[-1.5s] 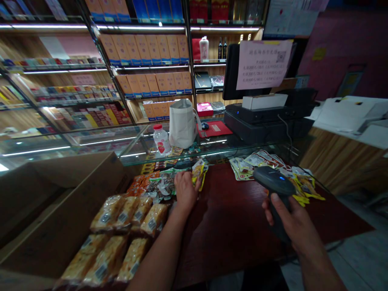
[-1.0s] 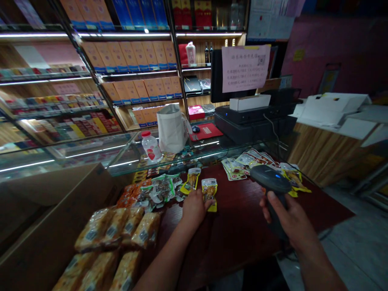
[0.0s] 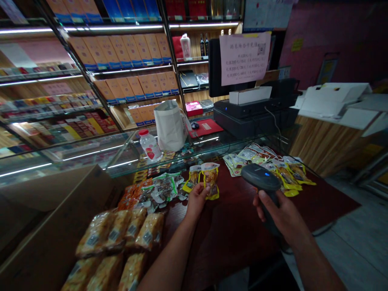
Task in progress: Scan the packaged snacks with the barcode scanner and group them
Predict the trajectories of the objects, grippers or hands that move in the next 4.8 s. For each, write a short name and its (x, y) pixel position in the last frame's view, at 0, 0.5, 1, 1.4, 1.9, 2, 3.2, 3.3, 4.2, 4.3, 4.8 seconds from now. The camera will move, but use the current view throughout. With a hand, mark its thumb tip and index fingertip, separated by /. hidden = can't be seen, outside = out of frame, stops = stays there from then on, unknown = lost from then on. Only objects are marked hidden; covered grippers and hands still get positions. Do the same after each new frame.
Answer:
dark gray barcode scanner: (264, 188) (253, 193) (253, 194) (256, 195) (309, 187) (324, 189) (284, 190) (277, 191) (234, 192) (232, 192) (239, 190)
yellow snack packet: (210, 181) (209, 180) (209, 180) (210, 180) (242, 190) (257, 187) (262, 188) stops
yellow snack packet: (193, 178) (193, 178) (193, 178) (193, 178) (193, 178) (193, 178) (203, 173) (205, 172) (200, 201) (198, 200) (198, 194)
left hand: (212, 187)/(209, 188) (210, 185)/(209, 187) (211, 186)/(209, 188) (212, 186)/(210, 186) (241, 193)/(237, 195) (255, 192)/(251, 193) (201, 180)/(196, 168) (206, 182)/(199, 169) (208, 202)/(206, 195) (206, 199)/(204, 192) (205, 200)/(201, 193)
right hand: (257, 190)/(256, 202) (248, 198)/(248, 209) (248, 197)/(247, 206) (252, 198)/(253, 212) (301, 186)/(292, 192) (319, 186)/(307, 194) (279, 192)/(273, 196) (273, 192)/(267, 195) (229, 195)/(228, 196) (227, 195)/(227, 196) (235, 193)/(234, 194)

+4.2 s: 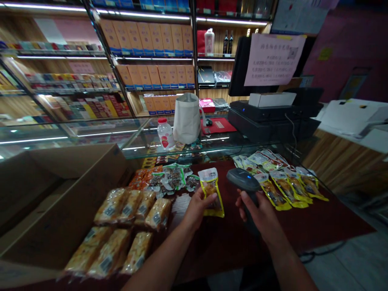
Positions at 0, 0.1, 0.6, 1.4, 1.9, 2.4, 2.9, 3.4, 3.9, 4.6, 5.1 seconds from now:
dark gray barcode scanner: (246, 190) (244, 190) (252, 189) (245, 193) (250, 196) (321, 196) (333, 203) (294, 198) (280, 197) (261, 173) (239, 174)
yellow snack packet: (211, 192) (209, 191) (209, 186) (210, 187) (212, 188) (263, 192) (280, 193) (273, 191) stops
clear and green snack packet: hidden hidden hidden hidden hidden hidden hidden hidden hidden (198, 167) (205, 179)
left hand: (218, 195)/(215, 189) (216, 192)/(213, 186) (214, 193)/(210, 186) (214, 193)/(207, 191) (217, 193)/(210, 192) (265, 194)/(257, 193) (278, 186)/(269, 181) (209, 184)/(205, 180) (176, 179)/(170, 176) (189, 174)/(183, 160) (203, 182)/(198, 183)
right hand: (241, 191)/(238, 193) (240, 191)/(237, 193) (248, 190)/(244, 192) (241, 195)/(242, 207) (247, 198)/(247, 210) (315, 193)/(304, 199) (326, 202)/(313, 206) (289, 197)/(282, 201) (274, 197)/(268, 199) (259, 172)/(249, 175) (235, 178)/(232, 178)

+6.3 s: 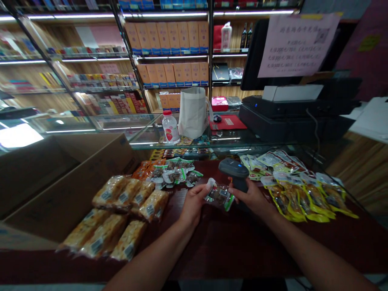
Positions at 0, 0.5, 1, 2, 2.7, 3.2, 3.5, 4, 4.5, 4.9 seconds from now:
dark gray barcode scanner: (236, 176) (246, 173) (247, 175) (238, 184) (238, 184) (244, 177) (247, 175) (249, 176) (249, 175) (245, 175)
clear and green snack packet: (219, 195) (226, 190) (204, 172) (199, 168) (220, 162) hidden hidden hidden hidden hidden
clear and green snack packet: hidden hidden hidden hidden hidden hidden hidden hidden (196, 178) (226, 186)
left hand: (213, 187)/(213, 188) (218, 192)/(218, 194) (203, 179)/(200, 184) (197, 175)/(195, 178) (220, 175)/(216, 175) unknown
right hand: (228, 189)/(229, 180) (236, 184)/(238, 176) (242, 179)/(239, 177) (237, 189)/(239, 199) (241, 193)/(238, 198) (247, 184)/(237, 186) (251, 179)/(240, 183) (251, 179)/(242, 180) (249, 178)/(241, 179) (240, 182)/(238, 180)

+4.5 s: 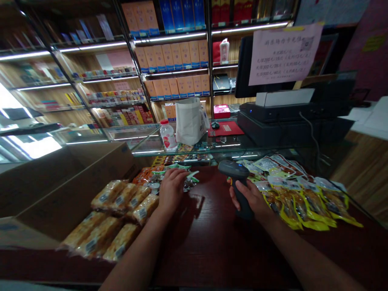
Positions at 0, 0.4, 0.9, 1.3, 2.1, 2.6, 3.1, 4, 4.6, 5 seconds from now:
dark gray barcode scanner: (236, 179) (233, 179) (238, 179) (236, 178) (233, 182) (228, 185) (242, 176) (250, 174) (245, 176) (239, 180)
clear and green snack packet: (187, 183) (212, 190) (219, 198) (213, 190) (196, 172) (196, 171) (211, 172) (227, 174) stops
clear and green snack packet: hidden hidden (186, 182) (186, 182) (186, 182) (186, 182) (186, 182) (186, 182) (198, 191) (200, 195)
left hand: (184, 177)/(190, 175) (201, 192)/(209, 196) (205, 188)/(210, 181) (212, 191)/(209, 189) (196, 179)/(193, 182) (193, 179)/(192, 184) (211, 176)/(207, 178) (222, 178)/(226, 180) (201, 198)/(202, 181) (205, 205)/(202, 188)
right hand: (235, 182)/(230, 183) (227, 187)/(228, 185) (226, 190)/(229, 187) (227, 187)/(228, 184) (228, 188)/(228, 194) (225, 192)/(226, 197) (243, 175)/(234, 179) (251, 170)/(242, 175) (246, 173)/(237, 177) (239, 177)/(232, 182)

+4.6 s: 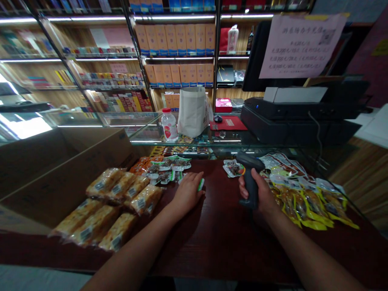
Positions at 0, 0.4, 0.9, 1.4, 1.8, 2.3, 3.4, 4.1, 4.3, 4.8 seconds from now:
dark gray barcode scanner: (250, 173) (244, 176) (230, 182) (237, 179) (238, 178) (240, 176) (240, 176) (232, 181) (231, 182) (250, 170)
clear and green snack packet: (199, 185) (202, 189) (215, 192) (219, 191) (216, 191) (214, 181) (204, 171) (199, 164) (199, 164) (203, 165)
left hand: (201, 191)/(203, 174) (205, 199)/(203, 182) (216, 199)/(223, 192) (215, 190)/(212, 176) (211, 187)/(208, 188) (210, 186)/(203, 186) (203, 179)/(195, 181) (195, 174)/(190, 175) (194, 175)/(191, 175) (201, 174)/(194, 176)
right hand: (252, 169)/(241, 173) (244, 173)/(236, 177) (221, 190)/(224, 188) (228, 191)/(228, 183) (229, 188)/(229, 181) (228, 185)/(234, 186) (234, 180)/(233, 181) (229, 187)/(230, 196) (229, 188)/(230, 198) (252, 169)/(240, 173)

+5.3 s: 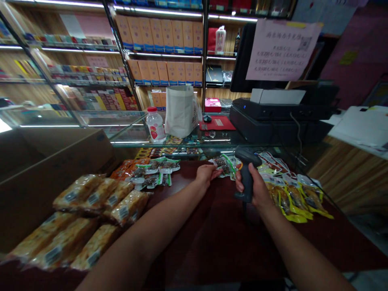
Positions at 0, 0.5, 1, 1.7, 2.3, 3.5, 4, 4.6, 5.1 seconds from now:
dark gray barcode scanner: (247, 168) (246, 169) (241, 172) (232, 176) (227, 178) (226, 179) (224, 180) (239, 174) (247, 169)
clear and green snack packet: (222, 166) (214, 169) stops
clear and green snack packet: hidden hidden hidden (210, 182) (214, 203) (192, 169) (192, 168) (195, 170) (226, 185)
left hand: (217, 165)/(217, 166) (215, 165)/(214, 172) (172, 173)/(173, 166) (193, 185)/(197, 189) (196, 180)/(206, 190) (186, 174)/(185, 174) (187, 175)/(186, 175) (189, 177)/(188, 177) (222, 185)/(217, 185)
right hand: (249, 163)/(239, 169) (248, 164)/(237, 169) (242, 169)/(231, 173) (229, 176)/(224, 181) (218, 195)/(219, 184) (221, 186)/(222, 195) (221, 187)/(224, 198) (240, 172)/(229, 178) (255, 165)/(239, 171)

